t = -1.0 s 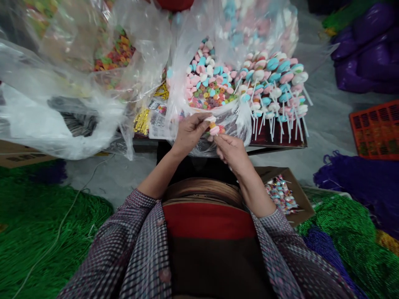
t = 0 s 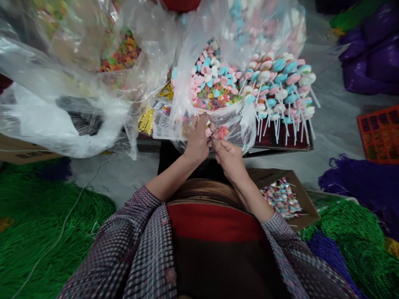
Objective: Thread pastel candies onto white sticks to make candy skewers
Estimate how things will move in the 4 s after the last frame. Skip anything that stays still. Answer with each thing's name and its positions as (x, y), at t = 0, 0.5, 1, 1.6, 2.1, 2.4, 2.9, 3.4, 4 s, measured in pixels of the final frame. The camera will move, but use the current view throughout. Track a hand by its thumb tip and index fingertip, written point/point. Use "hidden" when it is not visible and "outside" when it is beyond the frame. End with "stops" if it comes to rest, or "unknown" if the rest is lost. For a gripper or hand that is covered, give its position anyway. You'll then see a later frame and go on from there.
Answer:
candy skewer on a white stick: (209, 132) (236, 122) (246, 120) (225, 119) (223, 123) (222, 124) (221, 124) (223, 125) (238, 120)
white round marshmallow: (214, 119) (236, 113) (246, 110) (223, 112) (221, 116) (221, 117) (219, 117) (221, 118) (238, 112)
small gummy ring: hidden hidden hidden (206, 93) (211, 99) (212, 102) (208, 101) (215, 105) hidden
left hand: (204, 104)/(210, 119) (210, 98)/(211, 99) (207, 109)/(206, 109) (206, 94)/(205, 93) (208, 100)/(209, 99) (209, 103)/(211, 102) (208, 96)/(207, 101) (213, 107)/(215, 104) (196, 95)/(195, 96)
right hand: (211, 138)/(213, 153) (234, 126)/(226, 135) (245, 126)/(235, 134) (228, 126)/(220, 137) (223, 131)/(218, 139) (222, 131)/(218, 140) (223, 131)/(214, 138) (224, 131)/(217, 141) (237, 126)/(229, 135)

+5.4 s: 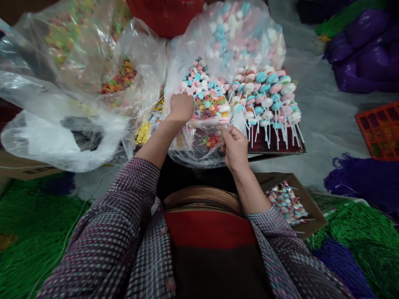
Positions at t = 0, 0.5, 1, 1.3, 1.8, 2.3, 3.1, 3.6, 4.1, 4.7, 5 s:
candy skewer on a white stick: (224, 116) (216, 107) (224, 107) (220, 107) (220, 107) (217, 108) (212, 138) (215, 139) (207, 137) (203, 133) (200, 132)
white round marshmallow: (224, 109) (216, 101) (224, 98) (220, 99) (221, 100) (217, 100) (210, 133) (212, 134) (206, 132) (203, 131) (199, 129)
pink round marshmallow: hidden hidden (214, 120) (210, 120) (210, 122) (208, 124) (199, 118) (204, 123) (202, 121) (199, 121) (192, 122)
small gummy ring: hidden hidden (224, 89) (219, 89) (220, 91) (215, 93) (206, 128) (208, 130) hidden hidden hidden
left hand: (188, 104)/(191, 102) (206, 119)/(209, 116) (197, 112)/(199, 118) (207, 117)/(203, 121) (205, 114)/(207, 119) (204, 114)/(207, 122) (201, 117)/(199, 119) (207, 125)/(205, 120) (201, 121)/(203, 118) (201, 120)/(199, 122) (195, 116)/(192, 119)
right hand: (220, 125)/(216, 128) (213, 113)/(210, 122) (214, 116)/(214, 117) (211, 116)/(211, 115) (214, 113)/(214, 125) (211, 115)/(210, 123) (216, 150)/(210, 155) (220, 149)/(214, 155) (211, 146)/(204, 151) (207, 145)/(207, 156) (210, 141)/(209, 147)

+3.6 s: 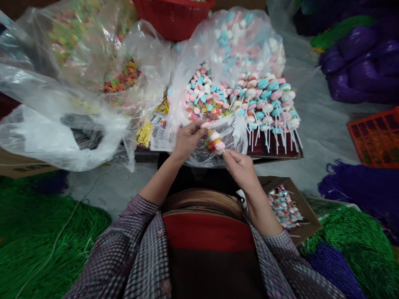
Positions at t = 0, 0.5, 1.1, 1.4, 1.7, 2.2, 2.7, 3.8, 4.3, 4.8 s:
candy skewer on a white stick: (217, 141) (209, 140) (206, 135) (203, 134) (262, 90) (272, 79) hidden hidden hidden hidden
white round marshmallow: (214, 136) (209, 134) (205, 133) (202, 132) hidden hidden hidden hidden hidden hidden
pink round marshmallow: (206, 125) (204, 123) (202, 124) (195, 124) hidden hidden hidden hidden hidden hidden
handful of colorful gummies: (210, 147) (210, 147) (210, 147) (210, 147) (210, 147) (210, 147) (211, 144) (229, 139) (241, 136) hidden
left hand: (209, 127)/(207, 122) (204, 124)/(205, 121) (204, 122)/(202, 125) (198, 118)/(196, 121) (196, 120)/(195, 117) (192, 125)/(194, 124) (196, 128)/(199, 125) (206, 139)/(207, 142) (223, 140)/(223, 140) (213, 140)/(215, 140)
right hand: (221, 152)/(216, 157) (213, 148)/(206, 154) (209, 147)/(208, 158) (213, 143)/(210, 150) (270, 93)/(259, 101) (282, 82)/(280, 82) (212, 140)/(213, 136) (227, 120)/(231, 126) (240, 107)/(236, 122) (224, 140)/(223, 144)

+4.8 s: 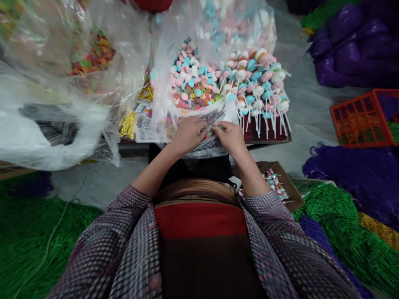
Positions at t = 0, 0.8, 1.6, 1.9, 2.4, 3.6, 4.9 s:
handful of colorful gummies: hidden hidden (222, 133) (213, 133) (223, 128) (220, 126) (219, 127)
left hand: (204, 129)/(205, 129) (208, 138)/(207, 134) (200, 135)/(199, 135) (203, 121)/(202, 124) (194, 99)/(195, 105) (192, 99)/(193, 99) (172, 87)/(149, 60)
right hand: (215, 128)/(214, 132) (214, 127)/(214, 129) (214, 119)/(219, 121) (208, 109)/(209, 122) (216, 110)/(220, 115) (216, 111)/(216, 114) (215, 111)/(215, 115)

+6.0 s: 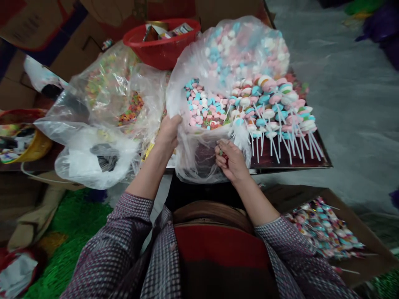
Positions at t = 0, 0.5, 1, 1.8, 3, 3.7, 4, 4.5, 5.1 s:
clear plastic bag of pastel marshmallows: (215, 90) (212, 92) (209, 99) (215, 96) stops
left hand: (184, 110)/(186, 111) (204, 141)/(202, 131) (203, 145)/(200, 145) (202, 120)/(204, 121) (216, 138)/(222, 137) (197, 139)/(200, 138) (214, 132)/(215, 133) (201, 134)/(206, 136) (199, 127)/(203, 131)
right hand: (218, 142)/(219, 144) (215, 142)/(218, 144) (208, 141)/(214, 146) (218, 149)/(216, 150) (226, 133)/(226, 142) (221, 135)/(221, 142) stops

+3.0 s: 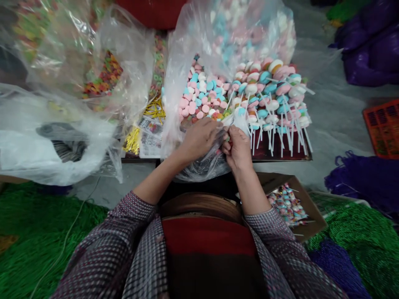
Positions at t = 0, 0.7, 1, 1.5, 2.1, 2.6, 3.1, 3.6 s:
left hand: (214, 127)/(220, 126) (191, 126)/(194, 125) (211, 120)/(211, 121) (197, 121)/(201, 123) (194, 112)/(197, 117) (198, 109)/(200, 112) (204, 109)/(205, 114) (201, 111)/(202, 110)
right hand: (228, 122)/(225, 132) (223, 125)/(220, 131) (222, 125)/(220, 130) (223, 126)/(220, 130) (222, 126)/(219, 130) (221, 127)/(219, 131) (221, 127)/(218, 130) (223, 124)/(220, 136)

